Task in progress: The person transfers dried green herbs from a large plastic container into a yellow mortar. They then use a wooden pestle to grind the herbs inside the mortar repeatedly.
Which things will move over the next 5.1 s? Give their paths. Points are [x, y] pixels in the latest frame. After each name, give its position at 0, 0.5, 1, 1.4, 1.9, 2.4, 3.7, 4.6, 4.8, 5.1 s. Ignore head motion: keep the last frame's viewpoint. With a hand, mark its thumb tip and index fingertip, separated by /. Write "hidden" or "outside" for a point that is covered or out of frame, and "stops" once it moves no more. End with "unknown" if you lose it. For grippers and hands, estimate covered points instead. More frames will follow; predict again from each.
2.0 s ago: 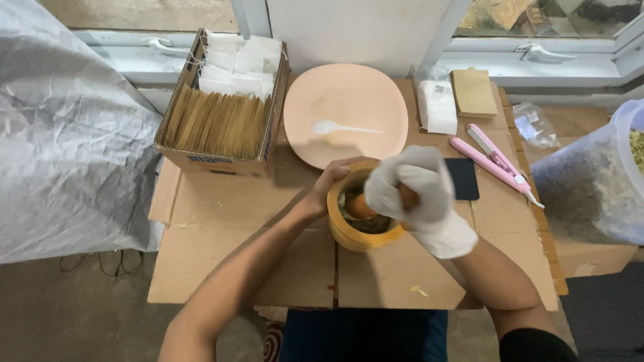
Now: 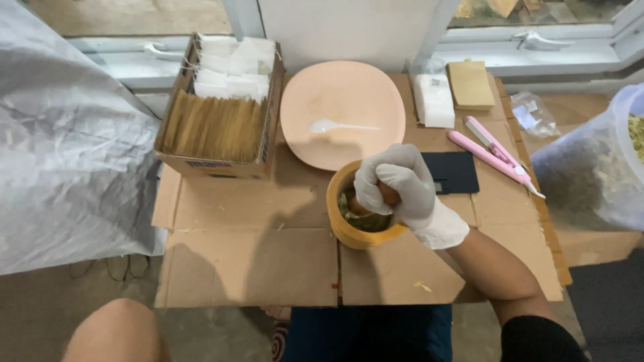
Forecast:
wooden pestle: [372, 199] [379, 197] [379, 191] [371, 188] [377, 185] [378, 183] [373, 192] [383, 193] stops
yellow mortar: [364, 207] [364, 207] [364, 207] [364, 207] [365, 201] [369, 201] [372, 200] [382, 201] stops
right hand: [372, 168]/[372, 206] [384, 167]/[382, 207] [393, 159]/[389, 204] [377, 155]/[370, 190] [385, 152]/[377, 190] [363, 156]/[375, 184] [367, 160]/[393, 200] [381, 156]/[404, 200] [373, 150]/[396, 192] [378, 156]/[401, 200]

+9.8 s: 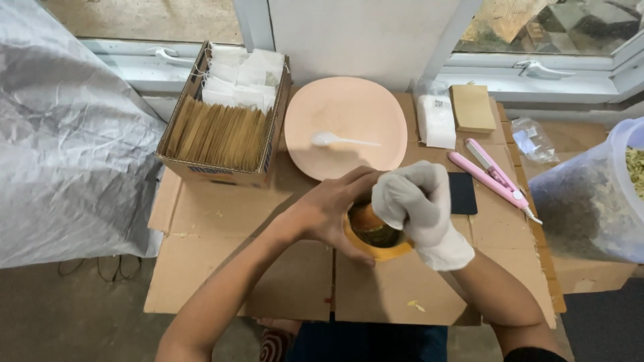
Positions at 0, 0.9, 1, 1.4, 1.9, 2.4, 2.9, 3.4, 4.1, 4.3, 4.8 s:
wooden pestle: [379, 211] [378, 210] [379, 211] [381, 212] [375, 213] [378, 213] [382, 215] [392, 204] [385, 207] [382, 207] [394, 214]
right hand: [385, 179]/[401, 217] [378, 179]/[395, 222] [379, 181]/[396, 226] [384, 181]/[403, 227] [374, 182]/[393, 224] [376, 185]/[398, 228] [381, 186]/[402, 228] [394, 176]/[416, 221] [388, 181]/[409, 223] [382, 181]/[405, 223] [380, 195]/[390, 231]

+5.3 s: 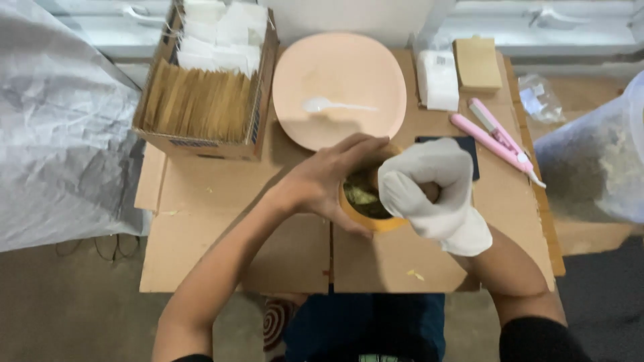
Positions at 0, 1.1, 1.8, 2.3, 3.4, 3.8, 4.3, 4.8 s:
wooden pestle: [394, 184] [383, 176] [387, 178] [386, 180] [376, 185] [367, 187] [366, 187] [376, 180]
left hand: [369, 240]/[392, 138] [373, 242]/[392, 139] [368, 239]/[391, 138] [366, 239]/[390, 135] [372, 243]/[388, 148] [364, 239]/[383, 143] [363, 236]/[363, 124] [361, 236]/[365, 129]
right hand: [370, 161]/[378, 187] [372, 149]/[395, 192] [371, 145]/[385, 185] [374, 143]/[388, 179] [374, 133]/[397, 176] [352, 140]/[374, 187] [354, 160]/[360, 190] [371, 141]/[377, 175]

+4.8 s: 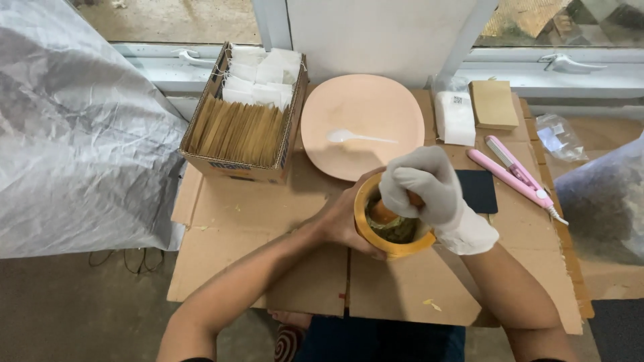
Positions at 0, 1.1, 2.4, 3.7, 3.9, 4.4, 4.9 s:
wooden pestle: [396, 206] [412, 199] [413, 198] [404, 207] [400, 207] [397, 219] [398, 225]
left hand: [381, 260]/[387, 160] [380, 262]/[384, 188] [379, 256]/[382, 183] [371, 257]/[376, 187] stops
right hand: [392, 171]/[397, 202] [417, 166]/[416, 192] [433, 162]/[422, 192] [397, 185]/[403, 221] [400, 185]/[405, 221] [406, 196]/[408, 245] [408, 203]/[406, 246]

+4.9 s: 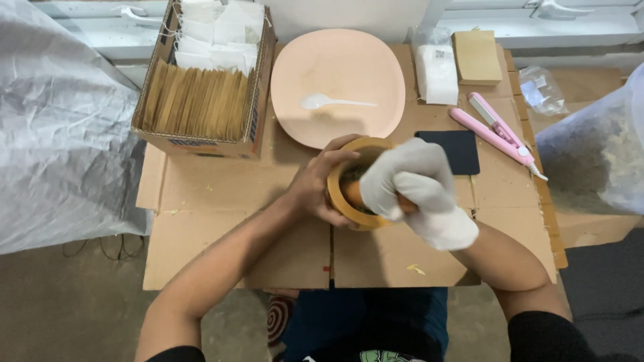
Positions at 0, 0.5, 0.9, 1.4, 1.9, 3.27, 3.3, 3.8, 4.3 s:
wooden pestle: [377, 198] [382, 197] [383, 189] [401, 188] [395, 170] [383, 175] [384, 175] [398, 177] [382, 178]
left hand: [354, 228]/[354, 156] [358, 228]/[356, 157] [355, 230]/[354, 157] [361, 231]/[355, 119] [357, 228]/[368, 139] [356, 229]/[367, 141] [357, 229]/[367, 141] [356, 228]/[367, 139] [353, 230]/[362, 142]
right hand: [387, 174]/[387, 220] [393, 168]/[393, 208] [394, 157]/[393, 195] [397, 143]/[395, 179] [396, 135]/[385, 160] [403, 136]/[393, 166] [407, 136]/[392, 167] [430, 149]/[425, 171] [409, 129]/[395, 158]

